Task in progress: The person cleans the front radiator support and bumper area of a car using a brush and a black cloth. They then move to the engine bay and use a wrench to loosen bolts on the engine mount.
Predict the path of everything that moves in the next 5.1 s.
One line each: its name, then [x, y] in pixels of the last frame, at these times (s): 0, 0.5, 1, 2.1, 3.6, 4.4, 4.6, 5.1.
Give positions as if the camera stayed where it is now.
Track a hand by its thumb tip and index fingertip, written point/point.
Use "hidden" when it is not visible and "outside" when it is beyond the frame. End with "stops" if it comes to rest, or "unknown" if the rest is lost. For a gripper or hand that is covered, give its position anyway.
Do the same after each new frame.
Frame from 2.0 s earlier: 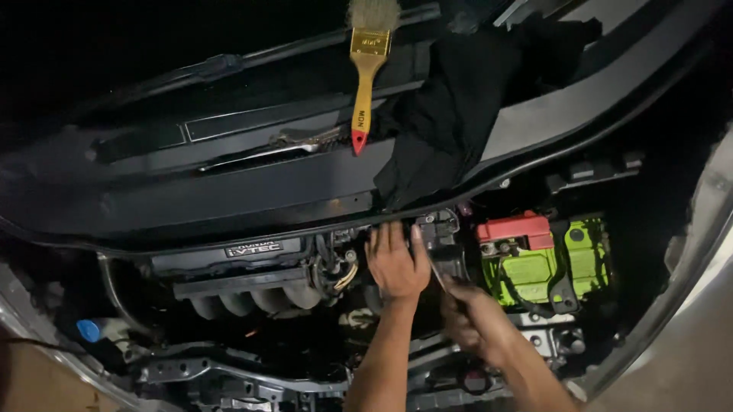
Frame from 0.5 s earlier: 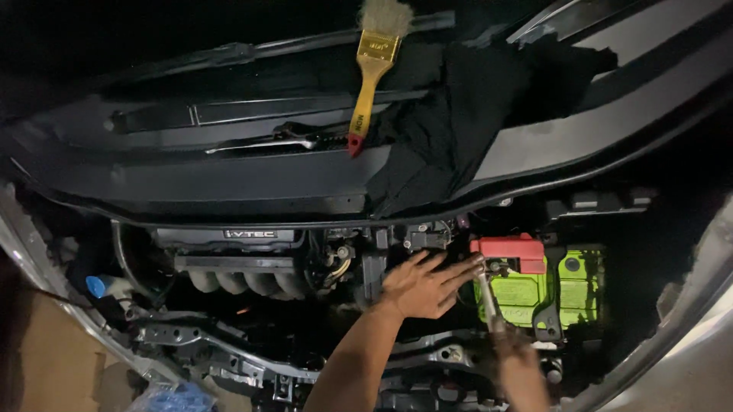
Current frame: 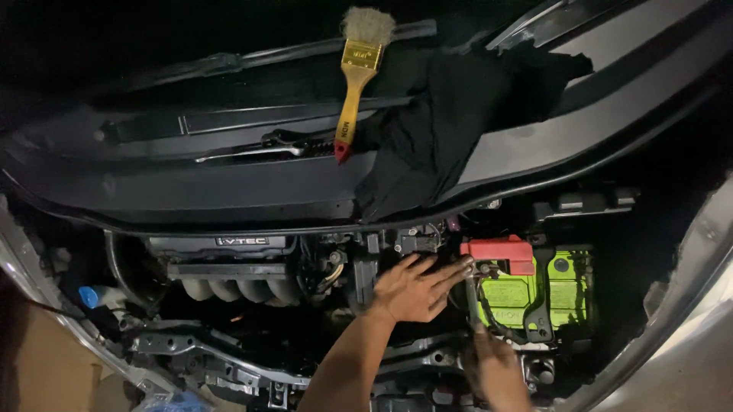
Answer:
silver ratchet wrench: [474, 304] [483, 306] [479, 305] [476, 304] [485, 308] [474, 240] [478, 233] [474, 242]
left hand: [446, 298]/[470, 268] [447, 294]/[472, 269] [450, 298]/[473, 268] [452, 298]/[474, 268] [449, 299]/[475, 263] [450, 278]/[445, 228] [444, 263]/[449, 221] [448, 267]/[446, 226]
right hand: [476, 324]/[476, 366] [497, 322]/[488, 349] [489, 323]/[482, 350] [483, 322]/[484, 362] [496, 323]/[492, 338] [485, 251]/[489, 262] [495, 257]/[518, 272] [486, 251]/[485, 260]

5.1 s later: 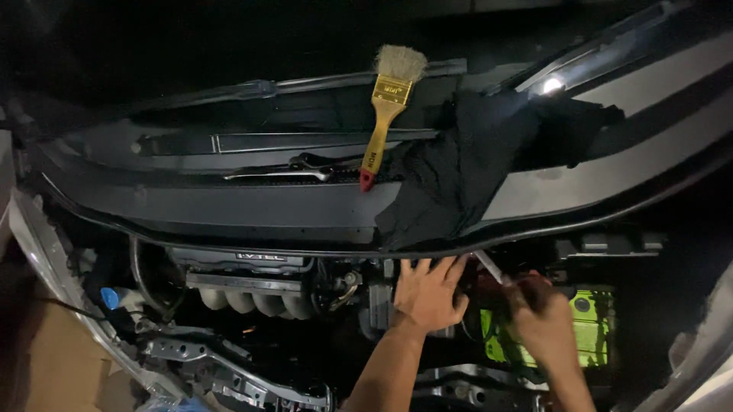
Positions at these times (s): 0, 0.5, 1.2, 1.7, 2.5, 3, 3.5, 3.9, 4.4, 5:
silver ratchet wrench: [495, 271] [489, 273] [487, 274] [475, 279] [487, 272] [480, 276] [493, 281] [493, 276] [550, 283] [537, 279]
left hand: [466, 295]/[466, 253] [466, 293]/[466, 251] [464, 293]/[467, 251] [462, 291]/[465, 255] [462, 292]/[468, 252] [463, 292]/[465, 252] [460, 291]/[470, 249] [459, 292]/[468, 249] [471, 304]/[483, 260] [509, 274]/[522, 241]
right hand: [507, 282]/[505, 291] [499, 288]/[492, 271] [513, 310]/[496, 279] [480, 314]/[480, 283] [508, 304]/[497, 280] [488, 303]/[482, 276] [501, 290]/[487, 279] [503, 286]/[498, 278] [571, 321]/[562, 296] [552, 295]/[541, 280]

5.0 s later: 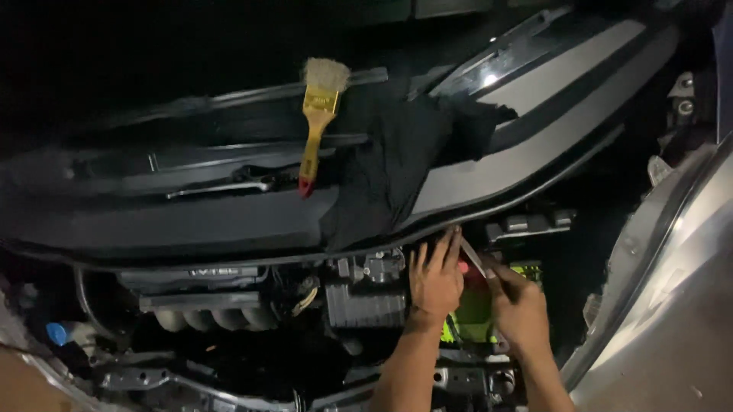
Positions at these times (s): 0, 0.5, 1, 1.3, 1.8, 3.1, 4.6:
silver ratchet wrench: [476, 261] [472, 259] [465, 266] [465, 266] [468, 266] outside outside
left hand: [452, 259]/[459, 228] [453, 255]/[461, 228] [453, 254]/[459, 228] [456, 251]/[460, 227] [452, 253]/[458, 230] outside/[703, 124] outside/[697, 124]
right hand: [489, 273]/[481, 261] [484, 282]/[477, 277] [468, 282]/[466, 264] [468, 282]/[467, 261] [477, 295]/[471, 264] outside outside

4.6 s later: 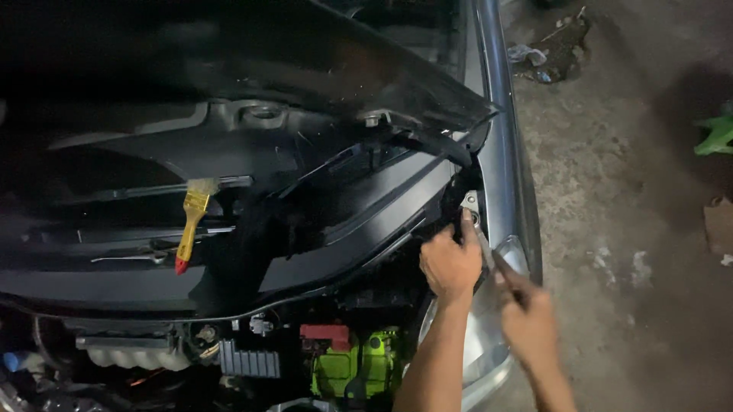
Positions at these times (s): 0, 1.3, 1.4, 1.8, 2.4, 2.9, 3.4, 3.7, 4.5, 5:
silver ratchet wrench: [489, 254] [491, 240] [490, 239] [494, 234] [494, 242] [489, 242] outside outside stops
left hand: [466, 214]/[460, 236] [469, 194]/[467, 220] [467, 195]/[465, 219] [468, 195]/[465, 220] [465, 198]/[461, 228] [473, 285]/[452, 254] outside outside/[308, 390] outside/[299, 397] outside/[298, 403]
right hand: [500, 284]/[494, 269] [495, 262]/[489, 239] [496, 257]/[490, 234] [512, 257]/[502, 267] [506, 261]/[501, 239] [485, 269]/[496, 250] outside outside outside outside

